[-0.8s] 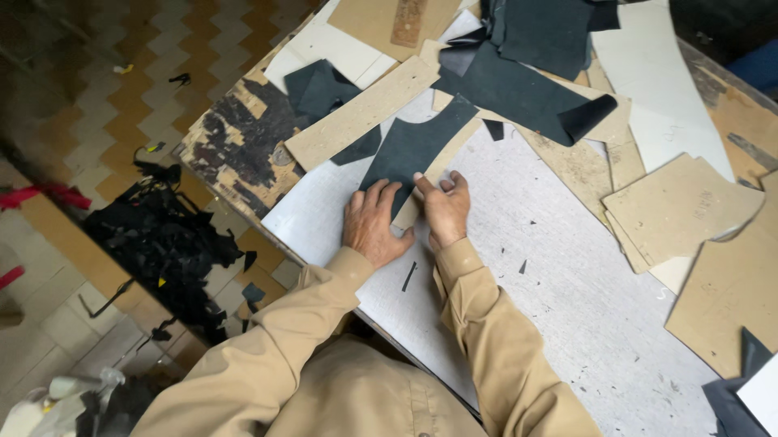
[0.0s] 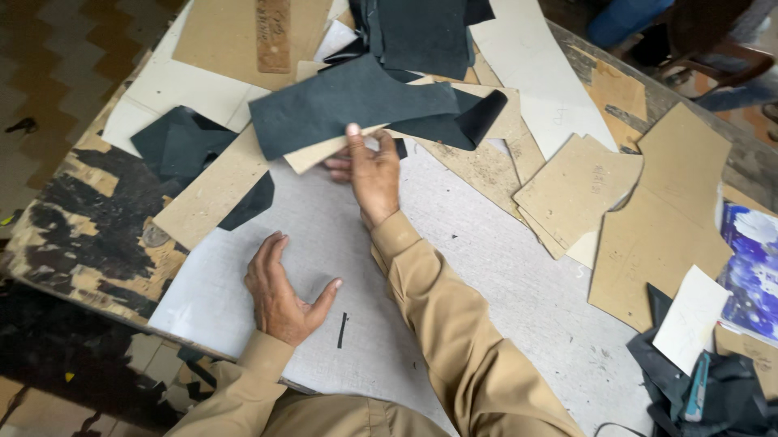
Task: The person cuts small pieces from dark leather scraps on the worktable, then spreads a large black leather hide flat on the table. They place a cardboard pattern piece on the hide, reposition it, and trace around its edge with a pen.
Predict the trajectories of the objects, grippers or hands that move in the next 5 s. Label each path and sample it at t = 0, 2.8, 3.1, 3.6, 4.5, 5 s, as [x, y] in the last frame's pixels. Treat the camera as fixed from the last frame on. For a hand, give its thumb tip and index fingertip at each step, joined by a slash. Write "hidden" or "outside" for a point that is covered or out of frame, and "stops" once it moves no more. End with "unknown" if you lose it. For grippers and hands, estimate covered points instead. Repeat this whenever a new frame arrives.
dark leather cut piece with its matching cardboard template: [346, 107] hidden [287, 166] stops
large black leather hide: hidden outside outside outside [403, 326] [398, 333]
left hand: [333, 280]/[280, 241] outside outside outside [215, 352]/[244, 340] [281, 262]/[272, 224]
right hand: [350, 126]/[361, 124] [320, 376]/[321, 337] outside outside outside outside

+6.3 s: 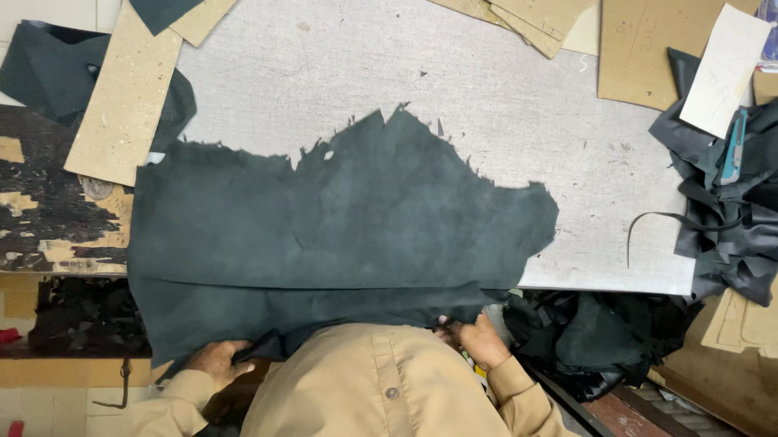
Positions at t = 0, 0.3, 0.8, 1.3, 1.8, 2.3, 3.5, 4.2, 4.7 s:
large black leather hide: [346, 237] [389, 325] [414, 204] [409, 187] [404, 187] [414, 203] [449, 179] [439, 168] [425, 166]
left hand: [265, 359]/[259, 334] [266, 341]/[270, 331] [295, 101]/[269, 87] [252, 190]/[215, 186] [248, 193]/[217, 191] [238, 204]/[210, 191] [449, 47]/[432, 43] [449, 42]/[442, 41] [447, 42]/[440, 40]
right hand: [442, 315]/[441, 310] [521, 334]/[508, 323] [604, 129]/[611, 102] [559, 291]/[588, 287] [548, 294]/[551, 294] [597, 299]/[601, 307] [628, 119]/[644, 125] [459, 271]/[427, 227] [459, 135]/[439, 76]

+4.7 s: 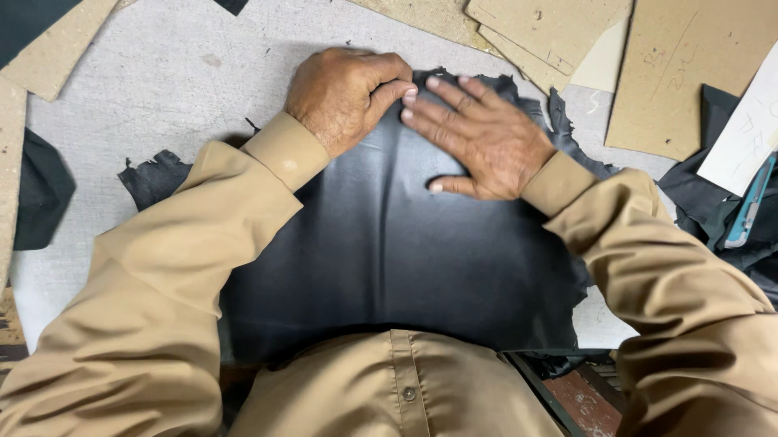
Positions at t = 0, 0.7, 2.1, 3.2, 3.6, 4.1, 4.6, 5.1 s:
large black leather hide: [389, 225] [407, 225] [372, 232] stops
large cardboard yoke pattern with neckline cutout: [687, 67] [687, 67] [687, 67] outside outside [574, 248] [399, 240] [374, 217]
left hand: [415, 85]/[407, 78] [189, 233]/[156, 234] [192, 254]/[160, 244] [353, 287]/[301, 230] [355, 288]/[305, 232] [291, 301]/[274, 250] [213, 258]/[171, 217] [200, 258]/[157, 231]
right hand: [429, 193]/[407, 114] [555, 222]/[619, 189] [530, 252]/[612, 239] outside outside [613, 325]/[643, 286] [580, 279]/[618, 263] [642, 300]/[699, 288]

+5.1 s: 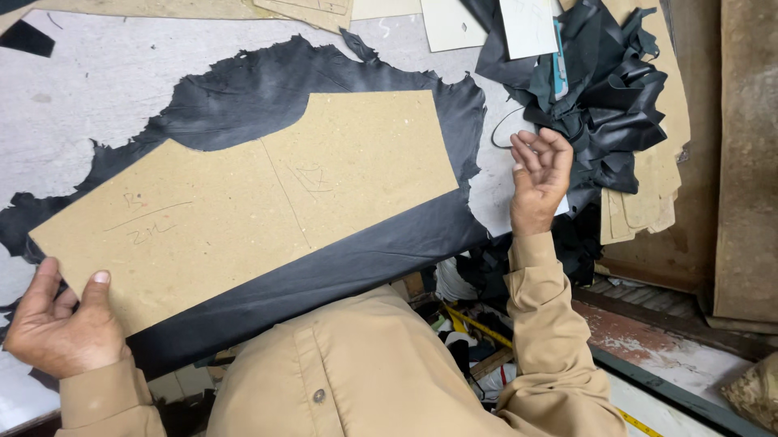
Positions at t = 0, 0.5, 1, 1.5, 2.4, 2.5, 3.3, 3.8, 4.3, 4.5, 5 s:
large black leather hide: [261, 206] [261, 206] [261, 206] [261, 206] [261, 206] [261, 206] [262, 199] [266, 213] [271, 199] [271, 195] [278, 190]
large cardboard yoke pattern with neckline cutout: [274, 200] [276, 197] [282, 191] [258, 198] [192, 212] [92, 240] [301, 181] [282, 194] [288, 188] stops
left hand: [103, 275]/[50, 262] [108, 278]/[63, 261] [173, 287]/[100, 254] [186, 311]/[130, 290] [112, 339]/[49, 318] [130, 404]/[107, 370] [65, 302]/[16, 308] [114, 312]/[79, 310] [323, 229]/[310, 196] [421, 188]/[424, 146] [425, 192]/[440, 134]
right hand: [510, 164]/[537, 129] [445, 186]/[442, 159] [450, 178]/[450, 159] [447, 173]/[453, 155] [427, 177]/[457, 140] [400, 162]/[421, 121] [427, 179]/[462, 147] [450, 171]/[468, 143] [475, 145]/[486, 141] [471, 159]/[483, 157] [471, 169]/[485, 139]

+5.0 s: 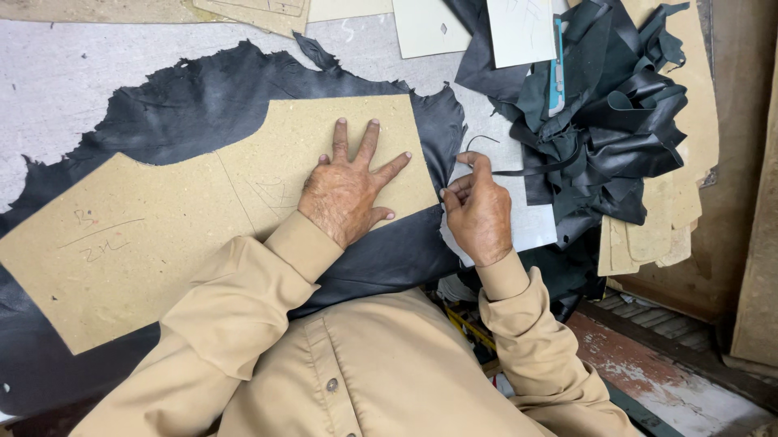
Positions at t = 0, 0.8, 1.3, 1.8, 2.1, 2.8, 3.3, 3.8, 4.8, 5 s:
large black leather hide: [231, 209] [225, 209] [225, 209] [225, 209] [225, 209] [225, 209] [225, 209] [225, 209] [223, 223] [221, 221]
left hand: [391, 218]/[409, 154] [375, 219]/[382, 154] [173, 335]/[83, 316] [158, 339]/[86, 310] [149, 339]/[80, 312] [147, 339]/[81, 311] [149, 336]/[84, 312] [156, 337]/[88, 307] [337, 185]/[395, 140] [339, 186]/[394, 143]
right hand: [444, 193]/[460, 161] [436, 218]/[441, 184] [412, 211]/[411, 178] [431, 192]/[456, 137] [453, 210]/[449, 140] [411, 219]/[421, 190] [328, 319]/[315, 308] [410, 183]/[413, 163] [408, 63]/[414, 64] [389, 70]/[394, 52]

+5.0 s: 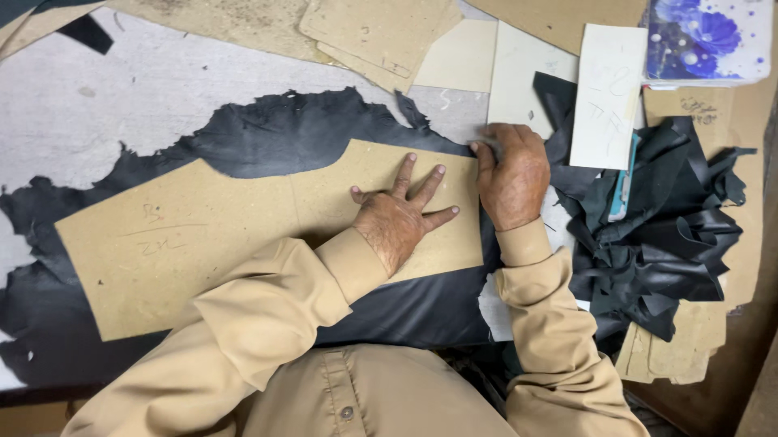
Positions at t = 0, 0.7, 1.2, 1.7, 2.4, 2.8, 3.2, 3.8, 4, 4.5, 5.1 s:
large cardboard yoke pattern with neckline cutout: [289, 235] [292, 237] [291, 236] [296, 238] [294, 261] [294, 259] [294, 248] [297, 247] [296, 247] [300, 245] [321, 228]
left hand: [395, 237]/[455, 210] [390, 238]/[428, 189] [377, 231]/[403, 195] [194, 340]/[137, 293] [176, 358]/[105, 309] [175, 356]/[108, 309] [180, 352]/[118, 306] [176, 347]/[111, 302] [175, 347]/[112, 304] [192, 344]/[121, 298] [196, 332]/[122, 297]
right hand: [472, 147]/[482, 134] [382, 137]/[386, 117] [389, 111]/[397, 97] [442, 284]/[469, 236] [443, 297]/[469, 256] [445, 291]/[469, 252] [453, 281]/[478, 246] [509, 293]/[523, 232] [493, 285]/[517, 233] [471, 270]/[481, 253] [463, 249]/[501, 207]

